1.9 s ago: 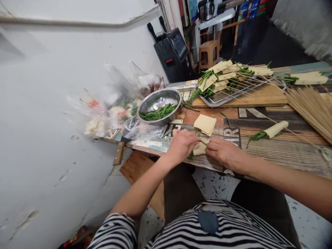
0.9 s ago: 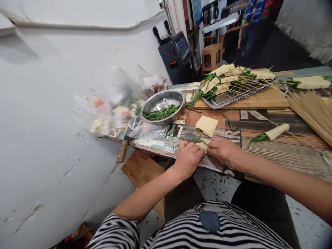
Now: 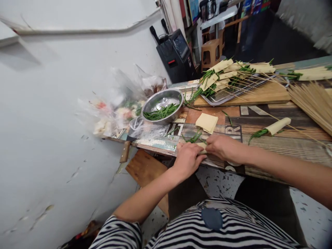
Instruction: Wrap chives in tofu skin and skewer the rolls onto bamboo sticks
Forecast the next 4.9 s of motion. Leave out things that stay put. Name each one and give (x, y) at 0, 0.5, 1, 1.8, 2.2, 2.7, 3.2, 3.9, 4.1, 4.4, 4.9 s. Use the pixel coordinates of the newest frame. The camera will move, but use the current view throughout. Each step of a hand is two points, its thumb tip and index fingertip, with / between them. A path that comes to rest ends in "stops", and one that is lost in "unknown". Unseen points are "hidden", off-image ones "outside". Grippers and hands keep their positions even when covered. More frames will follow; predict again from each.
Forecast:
tofu skin chive roll: (200, 147) (200, 146) (202, 146) (201, 143) (200, 140) (206, 143) (234, 138) (255, 129) stops
tofu skin chive roll: (278, 126) (278, 126) (278, 126) (278, 126) (278, 126) (278, 126) (280, 134) (295, 159) (294, 158) (291, 158) (277, 148)
bamboo skewer: (297, 131) (297, 131) (297, 131) (297, 131) (297, 131) (297, 131) (292, 134) (298, 155) (300, 156) (299, 155) (289, 147)
left hand: (205, 154)/(203, 153) (203, 155)/(204, 152) (203, 152)/(203, 150) (204, 148)/(204, 146) (205, 147)/(205, 145) (206, 147)/(207, 146) (235, 142)/(229, 144) (256, 132)/(250, 135) (258, 132)/(250, 136) stops
right hand: (207, 152)/(214, 155) (209, 150)/(212, 154) (207, 150)/(212, 153) (207, 143)/(211, 146) (203, 139)/(204, 136) (271, 121)/(275, 126) (316, 148)/(310, 149) outside/(324, 174) outside/(323, 177) outside/(322, 177) (321, 165)/(307, 168)

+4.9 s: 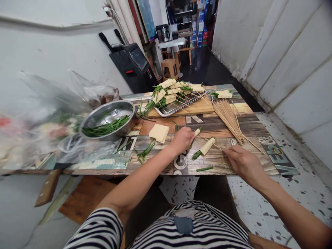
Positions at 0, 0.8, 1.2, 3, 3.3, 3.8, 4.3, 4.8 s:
tofu skin chive roll: (196, 133) (209, 131) (209, 131) (209, 131) (209, 131) (209, 131) hidden hidden
tofu skin chive roll: (206, 147) (216, 134) (209, 136) stops
bamboo skewer: (214, 145) (216, 128) (208, 124) (208, 124) (208, 124) (208, 124) hidden hidden
tofu skin sheet: hidden hidden hidden (161, 121) (156, 155) (159, 156) (162, 158) (162, 158)
steel bowl: (107, 120) (107, 120) (107, 120) (107, 120) (107, 120) (107, 120) (105, 120) (115, 119)
left hand: (196, 135)/(193, 140) (189, 139)/(190, 138) (148, 153)/(143, 148) (146, 141)/(151, 138) (136, 161)/(141, 156) (145, 175)/(148, 167) (95, 145)/(106, 138) (90, 117)/(94, 116)
right hand: (226, 154)/(223, 157) (229, 139)/(228, 138) (161, 139)/(163, 138) (150, 117)/(156, 119) (155, 170)/(157, 169) (160, 165)/(160, 165) (121, 120)/(119, 118) (112, 117)/(115, 118)

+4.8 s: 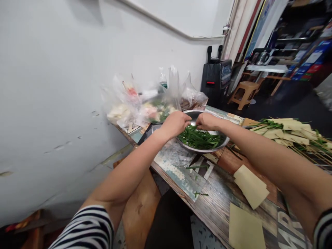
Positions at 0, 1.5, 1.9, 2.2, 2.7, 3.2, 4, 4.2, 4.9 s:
bunch of chives: hidden (206, 116) (200, 122) (201, 117) (227, 124) (245, 171) outside (255, 248) (251, 245)
left hand: (190, 123)/(191, 122) (203, 113)/(208, 112) (204, 110)/(207, 101) (210, 120)/(214, 117) (232, 133)/(229, 135) (244, 173)/(250, 169) outside outside/(251, 248) outside/(250, 247)
right hand: (199, 129)/(198, 129) (200, 105)/(206, 109) (199, 114)/(205, 116) (197, 115)/(203, 116) (220, 127)/(235, 125) (256, 179)/(250, 168) outside outside outside

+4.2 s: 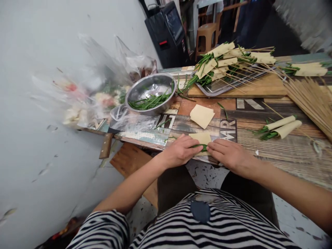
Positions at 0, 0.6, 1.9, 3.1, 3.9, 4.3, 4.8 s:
left hand: (199, 154)/(203, 149) (204, 157)/(202, 149) (204, 153)/(204, 150) (205, 148)/(206, 150) (203, 152)/(202, 149) (204, 149)/(201, 149) (203, 146)/(203, 147)
right hand: (213, 154)/(208, 153) (211, 154)/(210, 155) (208, 151)/(210, 156) (210, 154)/(207, 152) (207, 147)/(212, 151) unknown

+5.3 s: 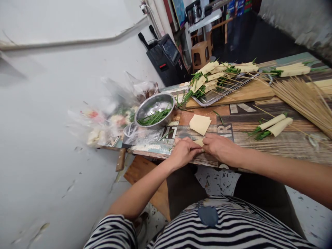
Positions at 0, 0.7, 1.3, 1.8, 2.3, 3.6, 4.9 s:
tofu skin chive roll: (271, 122) (271, 122) (271, 122) (271, 122) (271, 122) (271, 122) (279, 139)
tofu skin chive roll: (280, 127) (280, 127) (280, 127) (280, 127) (280, 127) (280, 127) (289, 146)
bamboo skewer: (269, 114) (269, 114) (269, 114) (269, 114) (269, 114) (269, 114) (282, 131)
tofu skin sheet: (199, 143) (198, 144) (197, 144) (198, 145) (199, 144) (206, 140) (259, 116)
left hand: (202, 150)/(203, 152) (196, 150)/(199, 150) (197, 152)/(198, 150) (196, 149)/(197, 150) (194, 146)/(195, 149) (206, 142)/(203, 143) (256, 118)/(250, 123)
right hand: (205, 151)/(209, 154) (204, 148)/(206, 150) (205, 149)/(208, 150) (206, 148)/(204, 148) unknown

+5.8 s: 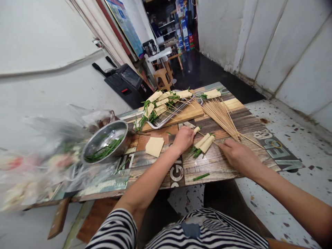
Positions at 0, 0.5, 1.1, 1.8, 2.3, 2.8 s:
tofu skin chive roll: (202, 141) (204, 133) (193, 138) hidden hidden hidden
tofu skin chive roll: (207, 144) (209, 136) (197, 141) hidden hidden hidden
bamboo skewer: (209, 140) (207, 130) (188, 131) hidden hidden hidden
tofu skin sheet: hidden hidden hidden (146, 139) (155, 167) (155, 167)
steel bowl: (105, 142) (105, 142) (105, 142) (105, 142) (101, 144) (114, 140)
left hand: (196, 133)/(193, 139) (192, 140)/(195, 136) (150, 159)/(152, 154) (130, 150)/(135, 150) (126, 179)/(132, 175) (120, 180)/(122, 174)
right hand: (224, 149)/(221, 151) (222, 142)/(221, 143) (154, 155)/(158, 156) (134, 147)/(140, 147) (114, 142)/(119, 140) (110, 132)/(115, 131)

